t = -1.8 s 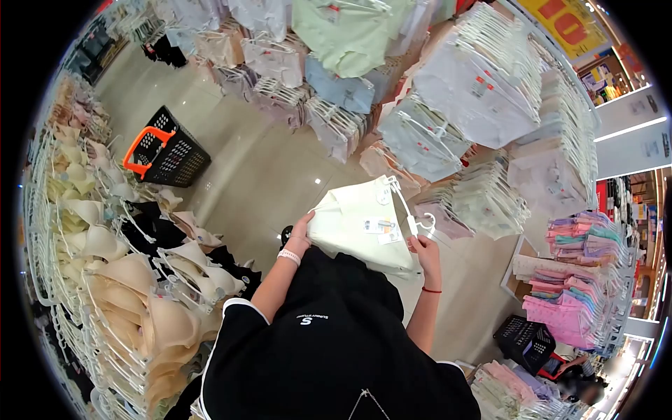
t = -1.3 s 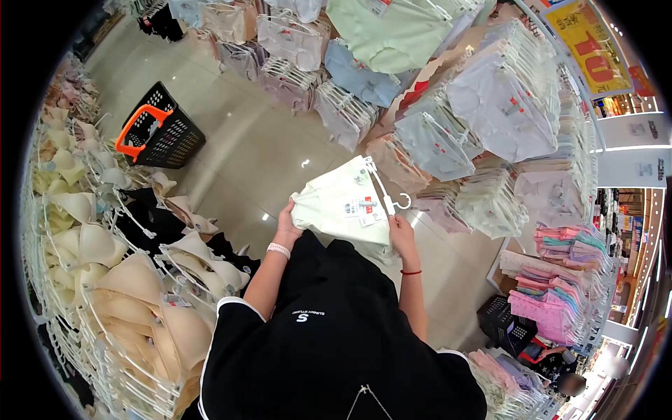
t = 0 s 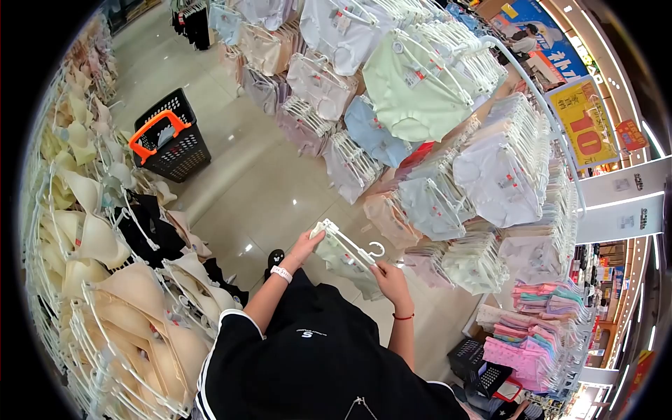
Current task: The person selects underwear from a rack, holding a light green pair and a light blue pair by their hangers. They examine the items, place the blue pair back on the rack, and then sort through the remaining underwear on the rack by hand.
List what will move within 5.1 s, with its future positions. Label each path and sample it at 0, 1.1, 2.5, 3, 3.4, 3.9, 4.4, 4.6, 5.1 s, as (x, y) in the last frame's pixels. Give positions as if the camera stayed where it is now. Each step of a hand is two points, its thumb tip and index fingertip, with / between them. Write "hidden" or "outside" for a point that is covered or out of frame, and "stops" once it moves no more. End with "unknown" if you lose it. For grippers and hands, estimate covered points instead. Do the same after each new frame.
pale green underwear on a white hanger: (345, 258) (368, 227) (354, 180) (388, 125) (428, 85) (436, 77) (418, 94) (402, 109) (327, 147)
left hand: (323, 232)/(328, 232) (325, 226)/(341, 228) (310, 171)/(316, 167) (382, 106)/(385, 105) (419, 74)/(424, 73) (431, 61)/(436, 61) (413, 73)/(415, 71) (396, 91)/(399, 88) (320, 132)/(320, 132)
right hand: (374, 268)/(376, 269) (407, 248)/(401, 250) (376, 193)/(375, 204) (406, 127)/(404, 127) (442, 98)/(439, 98) (450, 88)/(448, 88) (433, 101)/(432, 99) (415, 124)/(415, 119) (348, 162)/(348, 165)

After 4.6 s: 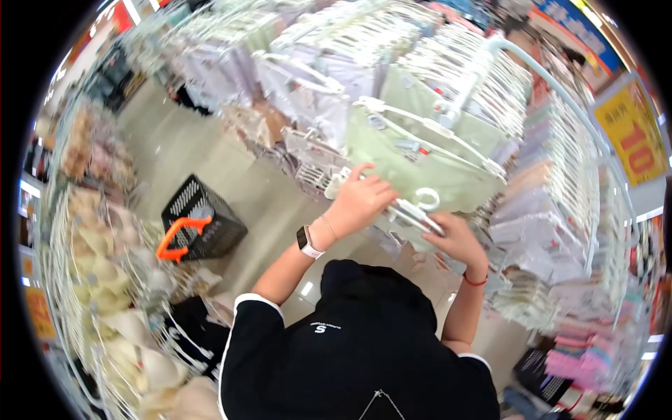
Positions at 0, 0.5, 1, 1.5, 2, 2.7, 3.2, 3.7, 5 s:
pale green underwear on a white hanger: (405, 220) (340, 253) (298, 250) (258, 259) (282, 243) (278, 248) (272, 249) (284, 252) (311, 232)
left hand: (391, 201)/(394, 197) (325, 244)/(326, 243) (265, 239)/(264, 227) (236, 245)/(225, 232) (282, 275)/(284, 266) (288, 291)/(286, 273) (289, 287)/(283, 282) (274, 276)/(268, 260) (316, 240)/(315, 239)
right hand: (426, 232)/(427, 221) (366, 262)/(368, 261) (326, 270)/(326, 266) (294, 282)/(297, 286) (296, 275)/(301, 274) (301, 280)/(303, 284) (296, 278)/(298, 282) (297, 283)/(301, 285) (402, 186)/(414, 167)

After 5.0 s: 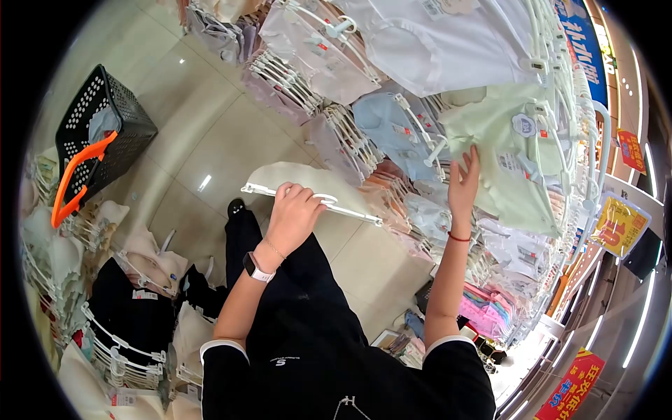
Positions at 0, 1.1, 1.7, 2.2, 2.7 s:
pale green underwear on a white hanger: (314, 190) (318, 196) (383, 206) (418, 198) (412, 170)
light blue underwear on a white hanger: (398, 133) (393, 151) (389, 177) (382, 238) (360, 250)
left hand: (323, 207)/(319, 203) (316, 203)/(313, 200) (386, 208)/(387, 202) (435, 172)/(432, 154) (423, 149)/(413, 137)
right hand: (453, 162)/(473, 147) (446, 163)/(446, 158) (426, 201)/(425, 195) (406, 248)/(406, 244) (390, 269)/(391, 264)

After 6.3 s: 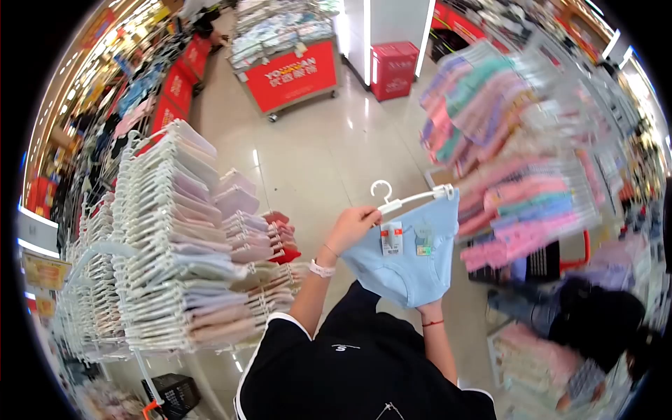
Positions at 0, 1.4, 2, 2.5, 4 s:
light blue underwear on a white hanger: (407, 252) (247, 75) (183, 94) (142, 120) (84, 189)
left hand: (376, 215)/(376, 219) (230, 91)/(228, 94) (166, 109)/(165, 112) (134, 135)/(135, 138) (81, 203)/(82, 205)
right hand: (432, 258)/(418, 250) (258, 54)/(257, 56) (193, 73)/(192, 77) (147, 103)/(146, 105) (85, 177)/(86, 179)

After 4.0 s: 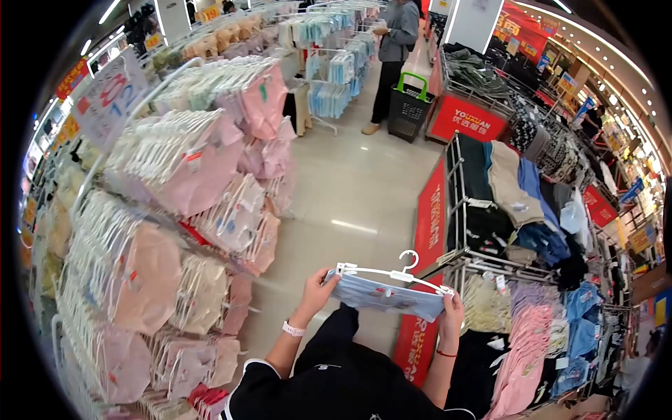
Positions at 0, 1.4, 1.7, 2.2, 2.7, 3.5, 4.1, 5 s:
light blue underwear on a white hanger: (388, 296) (359, 104) (351, 105) (327, 112) (311, 131) (222, 156) (212, 165) (204, 166)
left hand: (338, 276)/(339, 273) (328, 99)/(324, 102) (315, 97)/(314, 101) (290, 111)/(291, 116) (275, 139)/(276, 144) (177, 178)/(176, 179) (168, 187)/(166, 191) (325, 266)/(322, 276)
right hand: (446, 293)/(443, 286) (390, 92)/(386, 91) (379, 83)/(375, 85) (350, 81)/(346, 85) (325, 95)/(323, 100) (232, 110)/(230, 114) (216, 116)/(214, 117) (363, 185)/(363, 187)

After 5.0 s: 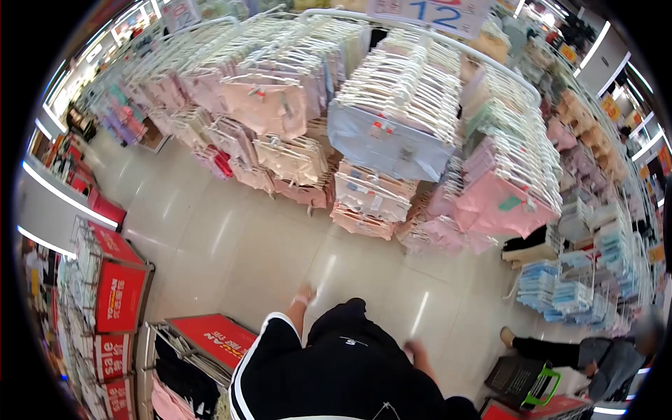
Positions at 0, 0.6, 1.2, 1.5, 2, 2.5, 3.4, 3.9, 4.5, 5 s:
left hand: (315, 286)/(308, 282) (330, 260)/(330, 261) (299, 313)/(297, 311) (330, 281)/(327, 280) (432, 288)/(427, 288) (492, 299)/(488, 300) (534, 204)/(533, 206) (528, 134)/(527, 135) (498, 115)/(495, 115) (486, 111)/(482, 114)
right hand: (406, 337)/(405, 336) (402, 325)/(399, 327) (393, 374)/(394, 374) (398, 372)/(396, 373) (450, 356)/(448, 357) (485, 334)/(482, 337) (543, 191)/(543, 195) (546, 129)/(546, 126) (514, 104)/(514, 104) (476, 86)/(475, 86)

